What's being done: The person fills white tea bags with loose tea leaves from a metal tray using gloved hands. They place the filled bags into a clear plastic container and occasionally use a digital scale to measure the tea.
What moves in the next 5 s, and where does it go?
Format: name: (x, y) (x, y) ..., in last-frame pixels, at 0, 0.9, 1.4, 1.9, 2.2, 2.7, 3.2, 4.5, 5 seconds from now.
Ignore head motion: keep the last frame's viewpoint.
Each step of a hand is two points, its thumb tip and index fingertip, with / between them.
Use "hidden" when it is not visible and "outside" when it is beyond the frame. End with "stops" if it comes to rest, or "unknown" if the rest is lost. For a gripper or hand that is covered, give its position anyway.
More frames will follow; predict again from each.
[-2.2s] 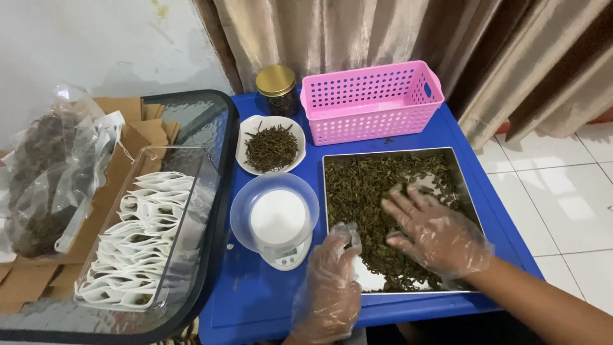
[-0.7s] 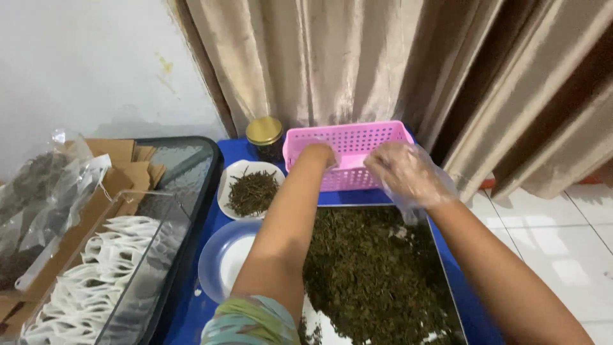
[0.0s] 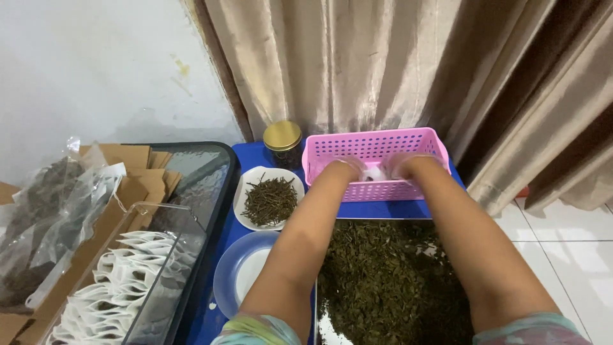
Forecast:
white tea bag: (375, 173) (408, 147) (415, 160) (403, 254) (392, 256) (404, 249) (400, 251) (402, 253) (395, 252)
white tea bag: hidden (396, 147) (365, 157) (375, 182) stops
left hand: (361, 177)/(358, 173) (391, 149)/(381, 130) (360, 156)/(348, 138) (401, 257)/(399, 206) (388, 262)/(386, 228) (402, 279)/(409, 257) (391, 266)/(383, 254) (375, 274)/(376, 272) (386, 282)/(384, 284)
right hand: (385, 184)/(391, 177) (416, 163)/(417, 134) (421, 177)/(424, 166) (416, 245)/(426, 223) (409, 258)/(405, 257) (401, 269)/(409, 267) (393, 275)/(397, 274) (404, 262)/(407, 264) (392, 266)/(398, 265)

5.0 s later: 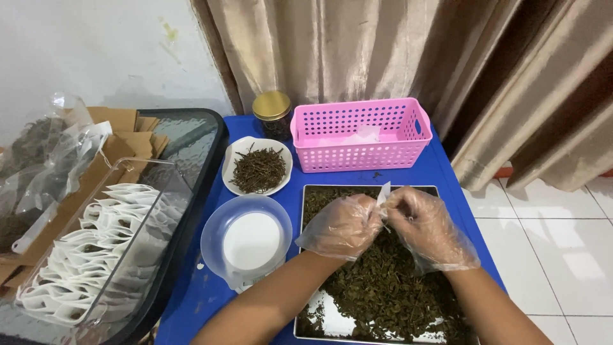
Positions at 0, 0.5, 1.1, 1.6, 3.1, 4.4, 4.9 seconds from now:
white tea bag: (383, 197) (374, 196) (386, 215) (392, 223) (370, 212) (373, 219) (374, 221)
left hand: (374, 225)/(372, 227) (387, 212)/(373, 206) (395, 218)/(378, 213) (392, 227)/(382, 207) (377, 223)/(371, 212) (385, 235)/(378, 209) (388, 235)/(382, 213)
right hand: (380, 211)/(386, 209) (395, 218)/(377, 212) (388, 226)/(374, 195) (385, 228)/(383, 231) (401, 223)/(394, 203) (396, 218)/(397, 206) (380, 233)/(377, 215)

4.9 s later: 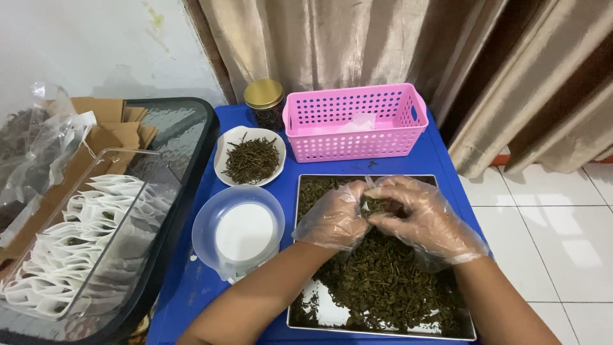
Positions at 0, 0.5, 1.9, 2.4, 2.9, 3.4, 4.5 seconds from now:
left hand: (380, 219)/(374, 197) (381, 211)/(370, 194) (376, 207)/(374, 201) (378, 215)/(379, 196) (380, 215)/(374, 194) (380, 213)/(371, 192) (369, 211)/(366, 192)
right hand: (371, 217)/(368, 198) (391, 197)/(381, 183) (368, 210)/(365, 206) (366, 220)/(367, 204) (373, 203)/(376, 200) (377, 203)/(382, 195) (392, 190)/(394, 185)

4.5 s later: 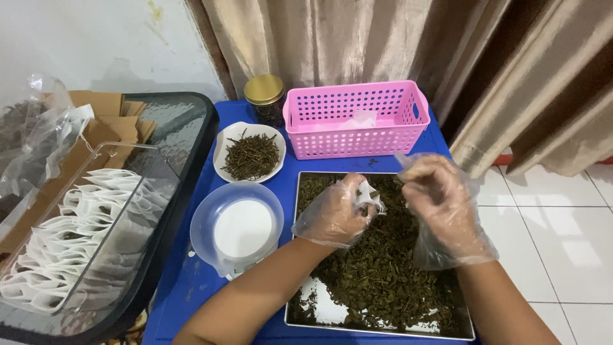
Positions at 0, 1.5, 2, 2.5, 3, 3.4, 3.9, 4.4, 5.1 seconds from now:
white tea bag: (368, 196) (365, 199) (378, 188) (374, 189) (375, 190) (375, 192) (356, 173) (354, 179) (374, 197)
left hand: (371, 209)/(368, 189) (378, 212)/(370, 194) (384, 209)/(377, 188) (383, 198)/(381, 182) (378, 198)/(383, 185) (378, 204)/(383, 188) (358, 179)/(360, 166) (353, 186)/(360, 173) (366, 205)/(376, 191)
right hand: (395, 188)/(397, 183) (371, 215)/(370, 205) (393, 189)/(391, 184) (392, 191)/(392, 180) (381, 194)/(391, 191) (381, 197)/(383, 196) (389, 198)/(389, 200) (382, 213)/(377, 211) (399, 192)/(401, 177)

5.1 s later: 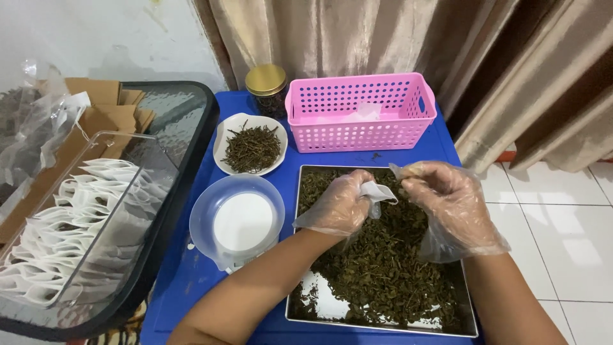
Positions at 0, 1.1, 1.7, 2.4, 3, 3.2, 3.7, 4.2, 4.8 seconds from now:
white tea bag: (377, 193) (376, 192) (373, 186) (379, 187) (350, 167) (367, 211) (367, 216) stops
left hand: (369, 200)/(379, 186) (379, 203)/(386, 187) (379, 198)/(382, 183) (392, 195)/(395, 190) (353, 171)/(346, 155) (362, 209)/(363, 194) (358, 227)/(362, 206) (355, 224)/(363, 204) (360, 221)/(364, 207)
right hand: (403, 187)/(406, 172) (386, 192)/(393, 180) (381, 191)/(380, 186) (391, 187)/(397, 184) (379, 229)/(375, 219) (382, 219)/(380, 212) (393, 192)/(394, 183) (383, 206)/(380, 197) (382, 207)/(378, 203)

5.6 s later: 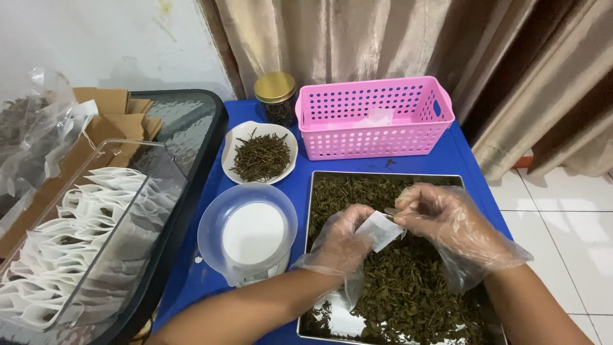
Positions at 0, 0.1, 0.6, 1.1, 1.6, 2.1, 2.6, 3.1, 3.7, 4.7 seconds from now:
white tea bag: (379, 231) (379, 231) (378, 229) (383, 225) (375, 228) (377, 224) (380, 221) (356, 204) (352, 207) (373, 221)
left hand: (372, 237)/(380, 222) (371, 238)/(380, 223) (381, 234)/(379, 223) (374, 229)/(377, 218) (371, 224)/(375, 217) (374, 228)/(378, 218) (389, 244)/(387, 214) (360, 222)/(352, 189) (356, 225)/(336, 193) (374, 238)/(374, 212)
right hand: (400, 226)/(398, 213) (401, 225)/(400, 216) (396, 228)/(394, 218) (401, 222)/(392, 211) (393, 233)/(387, 216) (389, 246)/(376, 233) (393, 233)/(392, 232) (386, 250)/(382, 221) (398, 219)/(393, 210) (404, 224)/(394, 205)

